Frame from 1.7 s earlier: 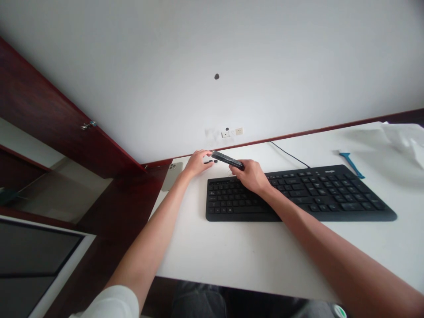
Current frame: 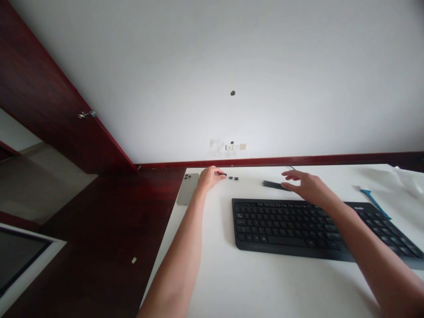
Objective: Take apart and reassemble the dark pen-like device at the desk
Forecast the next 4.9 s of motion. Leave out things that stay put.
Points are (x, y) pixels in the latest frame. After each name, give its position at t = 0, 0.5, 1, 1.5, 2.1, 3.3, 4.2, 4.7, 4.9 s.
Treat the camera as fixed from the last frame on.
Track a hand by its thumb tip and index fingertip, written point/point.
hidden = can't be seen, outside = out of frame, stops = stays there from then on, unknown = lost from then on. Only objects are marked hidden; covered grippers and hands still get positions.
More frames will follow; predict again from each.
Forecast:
right hand: (281, 183)/(280, 176) (233, 177)/(231, 176) (236, 176)/(233, 177) (234, 176)/(228, 176) (234, 176)/(228, 175) (237, 180)/(239, 176) (236, 176)/(232, 175) stops

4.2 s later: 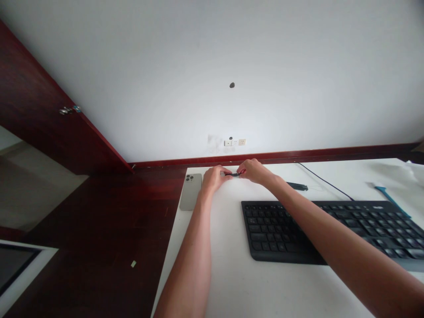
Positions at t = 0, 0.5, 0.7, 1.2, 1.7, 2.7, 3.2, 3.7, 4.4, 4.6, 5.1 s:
dark pen-like keycap puller: (296, 186) (296, 186) (296, 186) (296, 186) (296, 186) (296, 186) (296, 186) (296, 186) (297, 166) (323, 166) (304, 180)
left hand: (231, 178)/(231, 174) (232, 178)/(231, 173) (232, 178)/(231, 173) (226, 179)/(231, 169) (225, 178)/(231, 170) (229, 171)/(229, 166) (228, 171)/(225, 169) (231, 187)/(229, 199) (259, 194)/(261, 198) (268, 205)/(275, 205) (272, 206)/(275, 208)
right hand: (241, 175)/(237, 175) (240, 176)/(236, 176) (241, 175)/(236, 176) (241, 176)/(236, 177) (240, 176)/(236, 176) (298, 265)/(286, 262) unknown

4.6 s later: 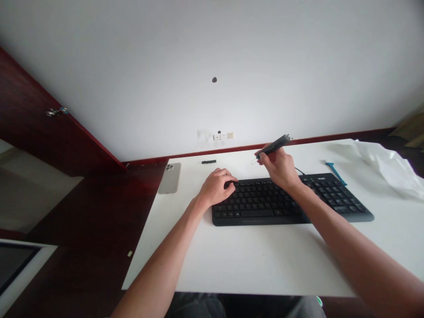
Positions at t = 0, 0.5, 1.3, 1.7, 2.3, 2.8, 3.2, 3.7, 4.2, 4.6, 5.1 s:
dark pen-like keycap puller: (274, 147) (258, 159) (255, 162) (253, 165) (252, 164) (249, 169) (251, 165) (254, 165) (267, 163) stops
small black keycap: hidden hidden hidden hidden hidden hidden hidden (237, 182) (227, 176) (210, 171) (210, 173)
left hand: (231, 183)/(238, 183) (235, 184)/(238, 185) (237, 184)/(237, 185) (235, 184)/(236, 183) (234, 182)/(238, 182) (235, 182)/(235, 182) (238, 184)/(237, 183) (237, 185)/(236, 184) (226, 177)/(228, 177) (209, 174)/(212, 173) (209, 175)/(210, 175)
right hand: (261, 154)/(261, 151) (244, 167)/(246, 165) (242, 173)/(242, 177) (240, 177)/(241, 180) (241, 176)/(243, 182) (234, 177)/(242, 184) (235, 174)/(243, 184) (239, 171)/(247, 181) (243, 167)/(249, 179) stops

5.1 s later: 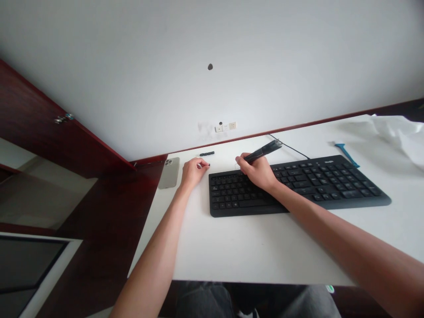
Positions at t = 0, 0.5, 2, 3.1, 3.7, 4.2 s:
small black keycap: (209, 165) (209, 165) (209, 164) (221, 150) (218, 148) (218, 148)
left hand: (209, 167)/(209, 167) (209, 168)/(209, 167) (208, 166)/(209, 166) (218, 153)/(222, 154) (214, 153)/(220, 151) (214, 154)/(221, 150)

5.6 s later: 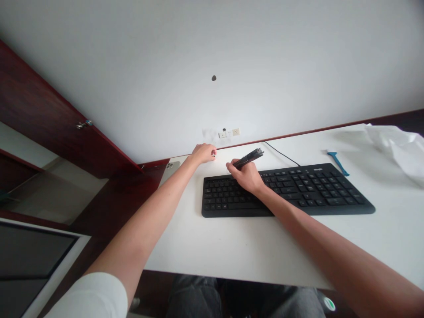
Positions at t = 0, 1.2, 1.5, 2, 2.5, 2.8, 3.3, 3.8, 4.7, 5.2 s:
left hand: (213, 158)/(216, 156) (231, 184)/(233, 179) (230, 185)/(233, 179) (230, 186)/(233, 179) (231, 187)/(236, 181) (228, 185)/(234, 179) (228, 186)/(234, 178) (231, 185)/(235, 177) stops
right hand: (228, 164)/(234, 174) (235, 156)/(239, 168) (234, 159)/(239, 170) (235, 160)/(238, 170) (237, 164)/(238, 172) stops

